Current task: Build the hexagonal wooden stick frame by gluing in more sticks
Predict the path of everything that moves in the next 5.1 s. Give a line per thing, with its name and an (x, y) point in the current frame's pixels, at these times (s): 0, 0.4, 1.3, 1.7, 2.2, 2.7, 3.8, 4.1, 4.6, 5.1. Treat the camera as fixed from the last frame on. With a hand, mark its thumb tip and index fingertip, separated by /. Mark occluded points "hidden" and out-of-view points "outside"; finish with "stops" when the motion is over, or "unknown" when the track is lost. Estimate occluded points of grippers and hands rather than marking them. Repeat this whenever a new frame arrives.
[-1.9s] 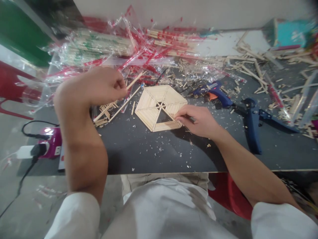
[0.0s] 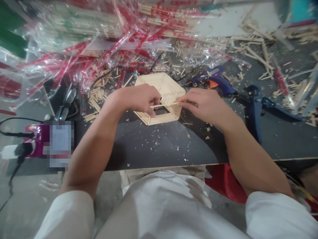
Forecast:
long wooden stick: (171, 104) (171, 105) (175, 109) (176, 110) (175, 110) (175, 111) (169, 112) (170, 112) (172, 103) (169, 106)
left hand: (154, 116)/(154, 110) (150, 117)/(152, 111) (156, 109)/(153, 110) (160, 109)/(154, 112) (162, 114)/(156, 116) (162, 114)/(158, 116) (161, 114)/(156, 116) (161, 113)/(155, 116) (165, 105)/(159, 111) (158, 110)/(158, 110)
right hand: (177, 104)/(175, 106) (177, 105)/(174, 106) (181, 107)/(180, 109) (182, 109)/(181, 111) (183, 110)/(181, 111) (182, 110)/(181, 112) (174, 114)/(176, 114) (173, 114)/(175, 113) (177, 107)/(172, 106) (169, 109)/(166, 107)

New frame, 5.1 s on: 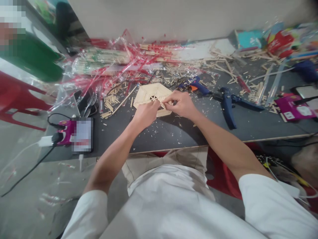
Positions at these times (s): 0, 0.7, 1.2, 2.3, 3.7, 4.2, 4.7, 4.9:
long wooden stick: (163, 104) (181, 97) (189, 100) (178, 81) (187, 89) (190, 90) stops
blue-handled cutters: (229, 103) (229, 103) (230, 105) (178, 115) (174, 112) stops
left hand: (156, 107)/(156, 108) (158, 107)/(158, 109) (161, 110)/(161, 112) (159, 101)/(159, 101) (162, 106)/(161, 106) stops
right hand: (164, 105)/(161, 104) (210, 102)/(210, 93) (224, 111)/(243, 98) (183, 122)/(180, 123) (175, 121)/(173, 125) (178, 121)/(172, 120) (176, 122)/(172, 126) (177, 122)/(173, 126)

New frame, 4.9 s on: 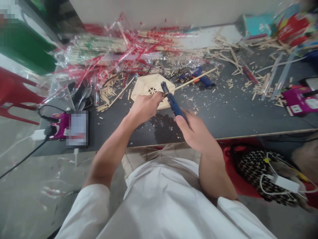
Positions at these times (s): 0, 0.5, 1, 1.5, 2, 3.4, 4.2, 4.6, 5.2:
long wooden stick: (190, 82) (189, 80) (169, 85) (124, 109) (124, 98) stops
short cut wooden stick piece: hidden hidden hidden hidden (124, 125) (162, 101) stops
blue-handled cutters: (173, 103) (173, 103) (161, 105) (129, 123) (154, 111) (215, 94) stops
left hand: (162, 97)/(161, 99) (160, 98)/(160, 98) (146, 111)/(147, 109) (118, 130)/(121, 132) (121, 127)/(125, 130) (155, 102)/(156, 103) (158, 104)/(157, 106) stops
right hand: (176, 114)/(172, 119) (173, 113)/(178, 125) (166, 111)/(175, 126) (133, 126)/(148, 130) (159, 117)/(172, 123) (179, 100)/(180, 101) (166, 98)/(164, 100) stops

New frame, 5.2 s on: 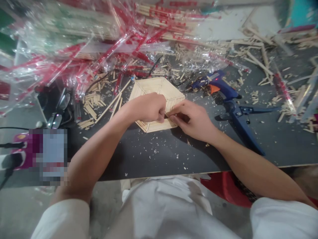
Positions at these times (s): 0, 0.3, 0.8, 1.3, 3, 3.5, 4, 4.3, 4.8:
short cut wooden stick piece: (165, 117) (166, 117) (166, 117) (166, 117) (163, 117) (162, 120) stops
left hand: (159, 119)/(158, 122) (159, 119)/(158, 121) (158, 119)/(159, 121) (158, 120)/(158, 121) (160, 120)/(156, 122) (155, 119)/(154, 122) (147, 117)/(150, 121) (149, 113)/(154, 116) (147, 117)/(147, 121)

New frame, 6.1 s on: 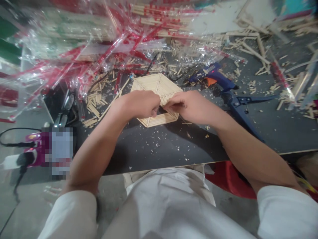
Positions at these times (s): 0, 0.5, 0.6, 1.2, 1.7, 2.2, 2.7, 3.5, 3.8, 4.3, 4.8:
short cut wooden stick piece: (161, 114) (159, 115) (159, 116) (159, 116) (157, 106) (161, 104) (163, 103) (157, 70) stops
blue hot glue gun: (215, 76) (215, 76) (215, 76) (215, 76) (215, 76) (216, 71) (224, 55) (205, 70) (201, 74) stops
left hand: (149, 113)/(148, 118) (153, 119)/(154, 115) (150, 119)/(153, 115) (150, 117)/(152, 118) (154, 117)/(151, 107) (157, 105)/(155, 108) (158, 104)/(156, 105) (160, 60)/(156, 69) stops
right hand: (172, 108)/(164, 114) (171, 110)/(169, 113) (171, 109)/(169, 113) (173, 110)/(168, 112) (206, 85)/(219, 72) (220, 82)/(220, 77) (214, 76)/(222, 66) (193, 86)/(199, 81) (188, 89)/(195, 81) stops

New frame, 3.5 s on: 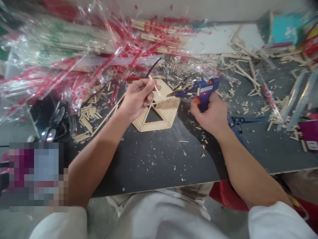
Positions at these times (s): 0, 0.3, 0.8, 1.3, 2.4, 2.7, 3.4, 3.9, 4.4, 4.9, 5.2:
short cut wooden stick piece: (156, 88) (156, 88) (156, 88) (156, 89) (157, 89) (157, 89) (157, 88) (162, 89) (162, 93) stops
left hand: (159, 79)/(156, 87) (161, 79)/(155, 87) (160, 79)/(154, 87) (161, 80)/(154, 87) (162, 82)/(157, 87) (163, 81)/(158, 88) (161, 79)/(156, 87) (166, 82)/(162, 89) (162, 84)/(162, 92) stops
right hand: (191, 104)/(197, 99) (186, 106)/(193, 98) (187, 106)/(194, 95) (188, 106)/(194, 97) (188, 105)/(196, 93) (187, 105)/(195, 97) (185, 105)/(197, 98) (186, 106)/(198, 100) stops

